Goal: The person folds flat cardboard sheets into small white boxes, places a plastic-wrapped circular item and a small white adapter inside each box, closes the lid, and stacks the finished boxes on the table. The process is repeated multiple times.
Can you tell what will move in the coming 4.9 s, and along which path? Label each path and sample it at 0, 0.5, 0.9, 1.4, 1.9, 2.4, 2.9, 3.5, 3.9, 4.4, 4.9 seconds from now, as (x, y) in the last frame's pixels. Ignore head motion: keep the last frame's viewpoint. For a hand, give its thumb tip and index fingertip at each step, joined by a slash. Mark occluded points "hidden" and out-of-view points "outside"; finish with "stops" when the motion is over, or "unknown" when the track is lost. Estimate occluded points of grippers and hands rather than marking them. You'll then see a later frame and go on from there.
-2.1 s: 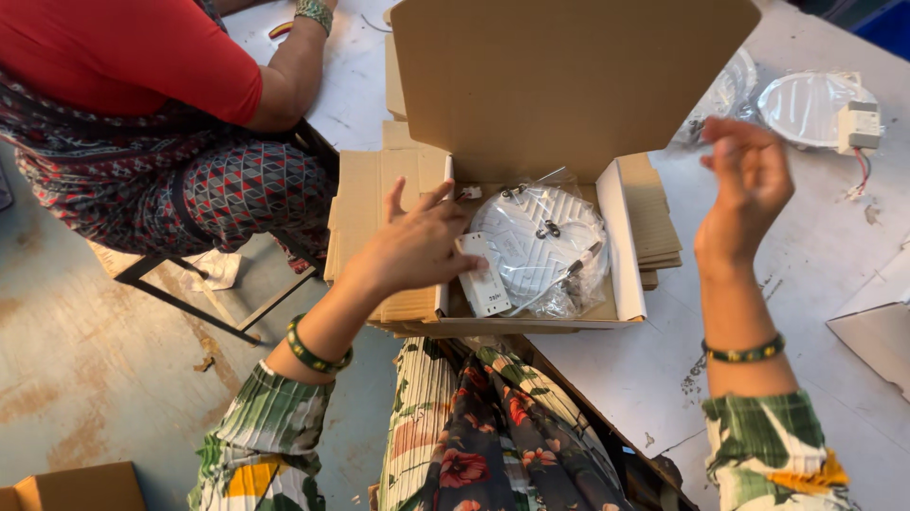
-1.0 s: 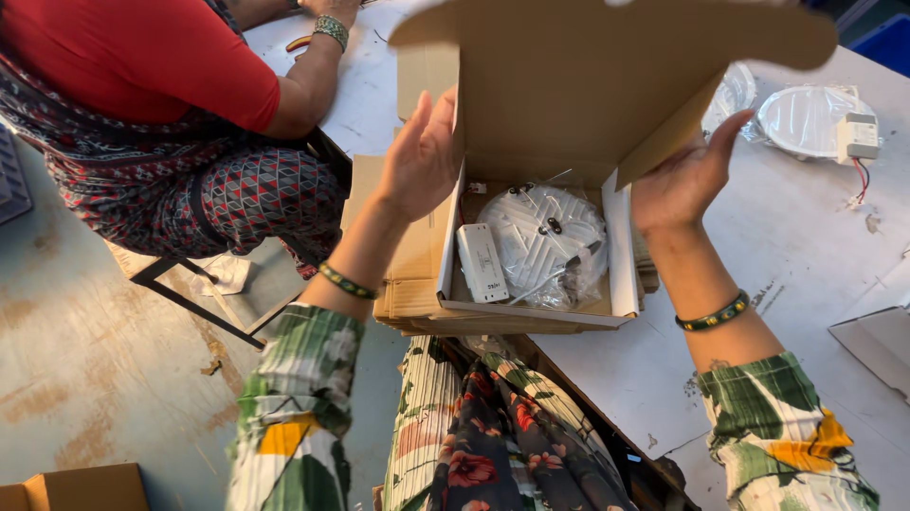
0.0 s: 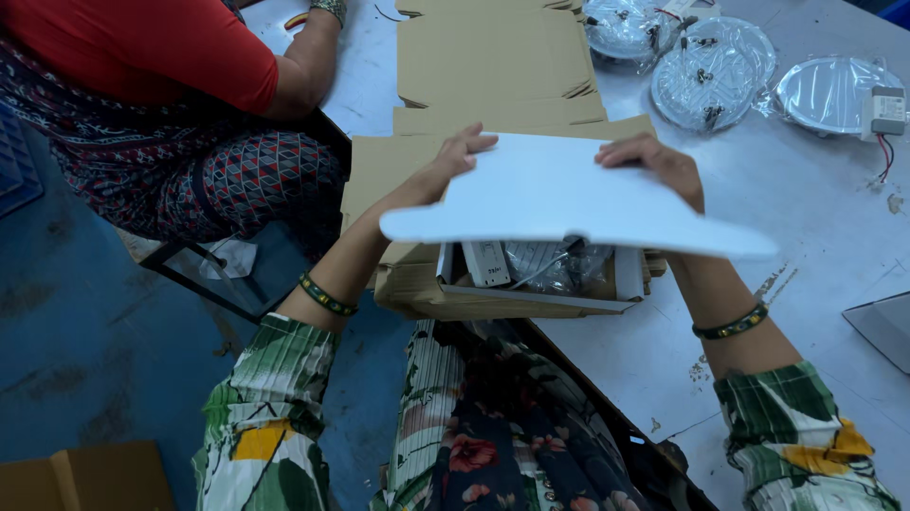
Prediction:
white cardboard mailer box: (543, 220) (540, 227) (539, 236) (545, 229) (544, 239) (540, 241) (536, 237) (547, 231) (537, 242) stops
left hand: (470, 162)/(494, 142) (472, 215)/(479, 171) (453, 329)/(459, 299) (440, 341)/(410, 295) (449, 326)/(436, 296) (440, 329)/(431, 303) (433, 328)/(427, 298) (444, 323)/(430, 290) (444, 324)/(432, 293) (454, 342)/(454, 239) (454, 342)/(460, 245)
right hand: (652, 148)/(612, 169) (626, 242)/(609, 233) (601, 368)/(618, 309) (654, 357)/(677, 328) (647, 344)/(642, 323) (635, 348)/(638, 327) (631, 348)/(634, 326) (640, 341)/(647, 317) (626, 347)/(633, 322) (616, 368)/(615, 289) (609, 362)/(619, 294)

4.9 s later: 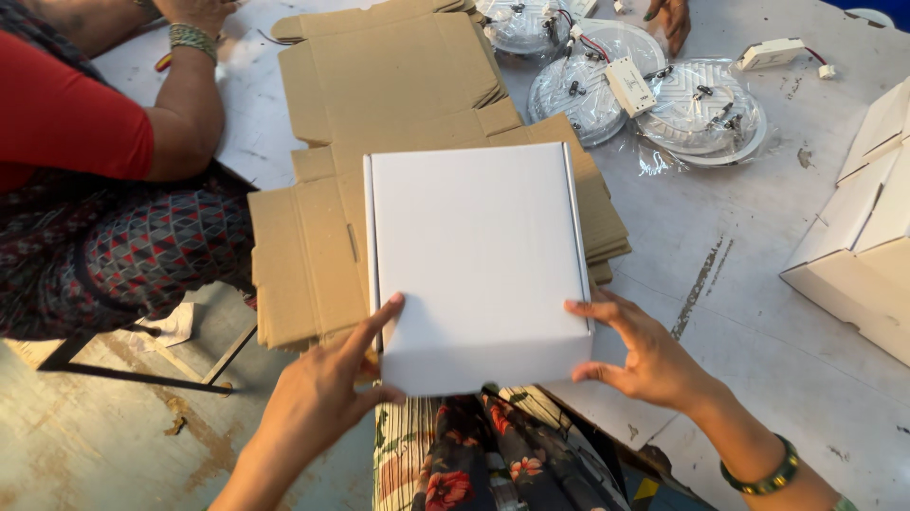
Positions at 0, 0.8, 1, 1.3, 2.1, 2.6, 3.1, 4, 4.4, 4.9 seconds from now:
white cardboard mailer box: (478, 264) (477, 183) (473, 161) (474, 159) (477, 152) (474, 154) (481, 140) (479, 151) (481, 152) (472, 161)
left hand: (410, 402)/(395, 293) (328, 146)/(325, 94) (331, 103)/(325, 62) (330, 116)/(332, 82) (348, 103)/(355, 86) (394, 140)/(350, 99) (394, 188)/(360, 144) (399, 183)/(370, 147) (398, 146)/(370, 115) (388, 153)/(361, 121)
right hand: (576, 380)/(572, 307) (647, 97)/(618, 57) (627, 77)/(613, 37) (617, 86)/(604, 55) (580, 73)/(563, 55) (581, 124)/(594, 70) (593, 157)/(615, 110) (625, 127)/(612, 123) (579, 37)/(581, 38) (472, 73)/(463, 47)

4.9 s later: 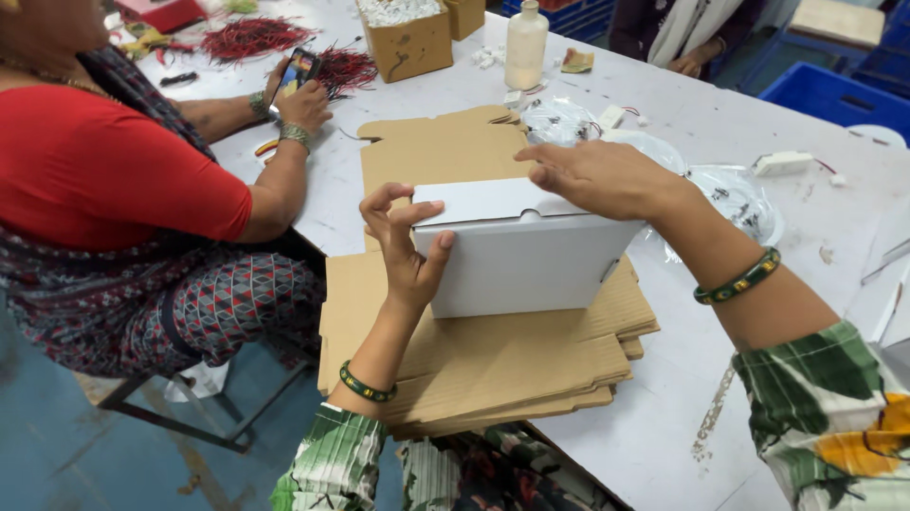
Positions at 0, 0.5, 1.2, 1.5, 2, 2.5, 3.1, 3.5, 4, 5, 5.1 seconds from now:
white cardboard mailer box: (523, 244) (485, 267) outside outside hidden hidden hidden hidden hidden hidden hidden
left hand: (454, 234)/(434, 209) (423, 265)/(399, 233) (458, 376)/(457, 346) (456, 379)/(458, 348) (461, 379)/(461, 352) (468, 374)/(465, 355) (469, 363)/(465, 352) (467, 364)/(460, 345) (473, 365)/(469, 349) (442, 398)/(431, 379) (419, 412)/(399, 388)
right hand: (528, 177)/(518, 155) (487, 299)/(461, 183) outside outside outside outside outside outside outside outside (623, 503)/(626, 484)

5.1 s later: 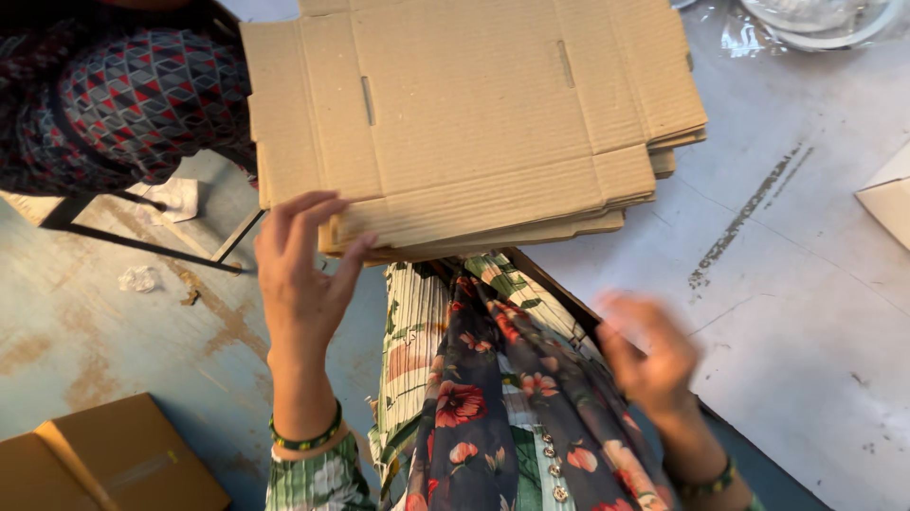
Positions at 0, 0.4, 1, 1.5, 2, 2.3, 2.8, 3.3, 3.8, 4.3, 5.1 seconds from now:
foldable cardboard box blank: (462, 78) (476, 67) (464, 84) (491, 100) (487, 114) (484, 105) (479, 88) (475, 73) (479, 74) (481, 77) (470, 86)
left hand: (370, 233)/(340, 204) (382, 253)/(344, 220) (361, 238)/(324, 225) (463, 280)/(426, 247) (443, 248)/(442, 241) (451, 223)/(425, 158) (380, 1)/outside outside outside outside (343, 8)/(351, 19)
right hand: (600, 323)/(606, 306) (624, 218)/(668, 166) (645, 220)/(676, 200) (545, 265)/(560, 253) (573, 229)/(571, 220) (554, 212)/(568, 154) (576, 42)/outside outside outside outside/(591, 25) (624, 183)/(672, 110)

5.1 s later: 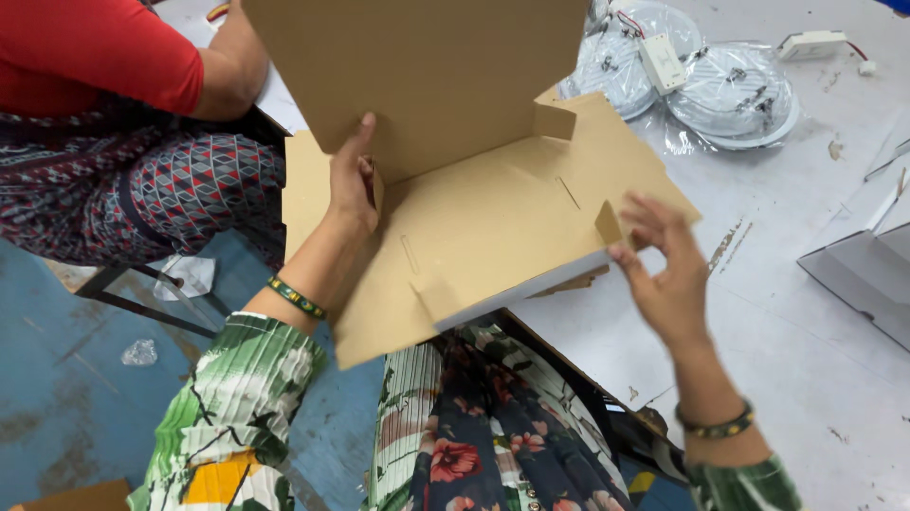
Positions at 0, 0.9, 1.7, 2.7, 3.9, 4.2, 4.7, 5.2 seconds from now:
foldable cardboard box blank: (469, 177) (472, 176) (472, 168) (464, 171) (487, 160) (542, 113) (552, 99) (522, 140)
left hand: (371, 121)/(376, 129) (378, 150)/(374, 155) (373, 132)/(375, 132) (377, 137)/(377, 134) (381, 103)/(382, 120) (381, 91)/(342, 48) (414, 117)/(413, 84) (461, 130)/(443, 81)
right hand: (602, 255)/(635, 197) (632, 273)/(593, 135) (618, 236)/(605, 132) (565, 176)/(580, 120) (587, 152)/(574, 120) (638, 131)/(633, 93) (611, 163)/(673, 98) (555, 181)/(594, 139)

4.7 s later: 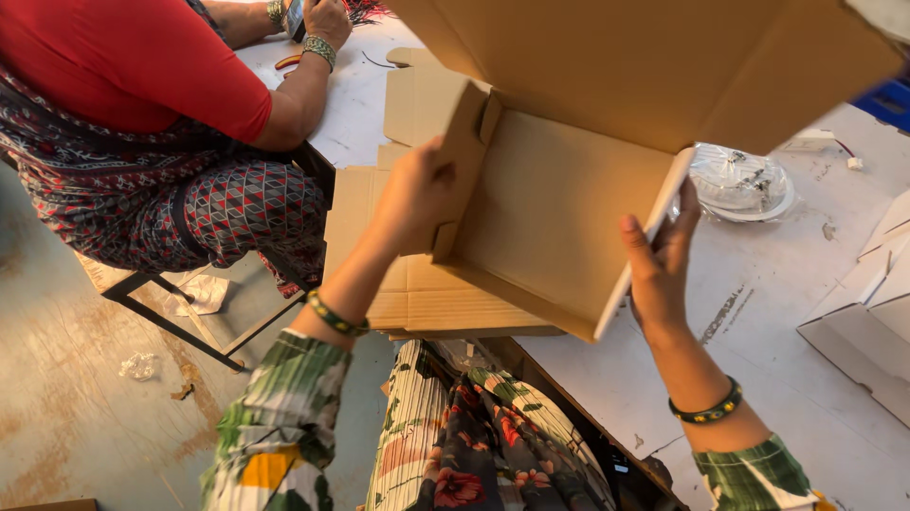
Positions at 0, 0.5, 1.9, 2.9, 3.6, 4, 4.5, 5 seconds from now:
foldable cardboard box blank: (576, 163) (543, 196) (530, 204) (490, 250) (503, 241) (504, 240) (499, 209) (495, 227)
plastic-wrapped round light with adapter: (739, 179) (739, 179) (739, 179) (732, 176) (743, 204) (748, 174) (699, 196) (673, 144)
left hand: (451, 167)/(453, 140) (488, 182)/(476, 139) (440, 211)/(440, 165) (431, 197)/(424, 179) (444, 189)/(443, 174) (446, 185)/(444, 171) (434, 170)/(428, 159) (440, 171)/(439, 164)
right hand: (626, 223)/(681, 173) (572, 235)/(608, 202) (576, 251)/(601, 211) (705, 227)/(738, 170) (777, 188)/(795, 185) (845, 144)/(829, 137) (768, 154)/(789, 165) (700, 106)/(752, 91)

